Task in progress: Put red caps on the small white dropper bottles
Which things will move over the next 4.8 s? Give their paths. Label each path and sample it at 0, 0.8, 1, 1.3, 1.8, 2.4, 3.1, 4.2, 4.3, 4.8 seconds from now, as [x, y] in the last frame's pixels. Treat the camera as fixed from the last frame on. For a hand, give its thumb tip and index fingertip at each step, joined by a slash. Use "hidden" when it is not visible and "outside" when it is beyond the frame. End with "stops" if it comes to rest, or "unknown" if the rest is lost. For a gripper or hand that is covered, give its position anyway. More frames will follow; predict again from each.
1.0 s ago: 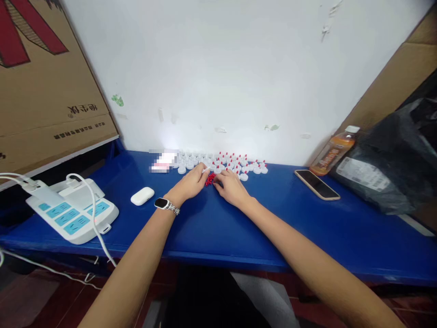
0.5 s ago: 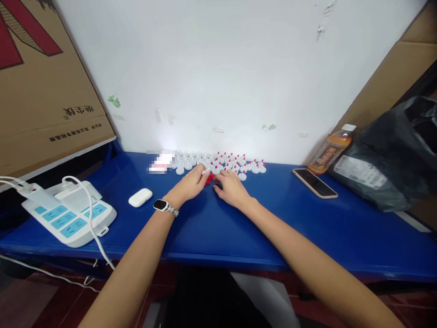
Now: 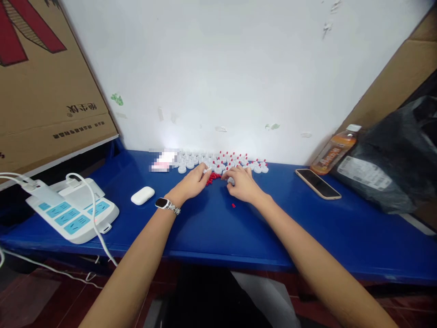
small white dropper bottle: [207, 170] [208, 172] [214, 172] [220, 174] [219, 173] [226, 183] hidden hidden hidden [251, 175]
small red cap: [234, 206] [218, 180] [221, 174] [222, 168] [222, 168] [226, 176] hidden hidden hidden [249, 169]
small white dropper bottle: hidden hidden hidden hidden hidden hidden [199, 160] [207, 175] [208, 175] [214, 179]
left hand: [212, 170]/[208, 176] [213, 172]/[209, 177] [217, 174]/[214, 179] [224, 177]/[220, 181] [225, 177]/[223, 176] [200, 166]/[200, 165] [203, 157]/[201, 159] [215, 176]/[214, 161] [215, 177]/[215, 165] [218, 185]/[222, 171]
right hand: [231, 183]/[223, 181] [217, 181]/[218, 185] [223, 169]/[225, 172] [223, 166]/[225, 173] [223, 167]/[227, 171] [229, 183]/[226, 181] [226, 174]/[225, 175] [221, 173]/[221, 176] [220, 172]/[220, 175] [217, 173]/[217, 176]

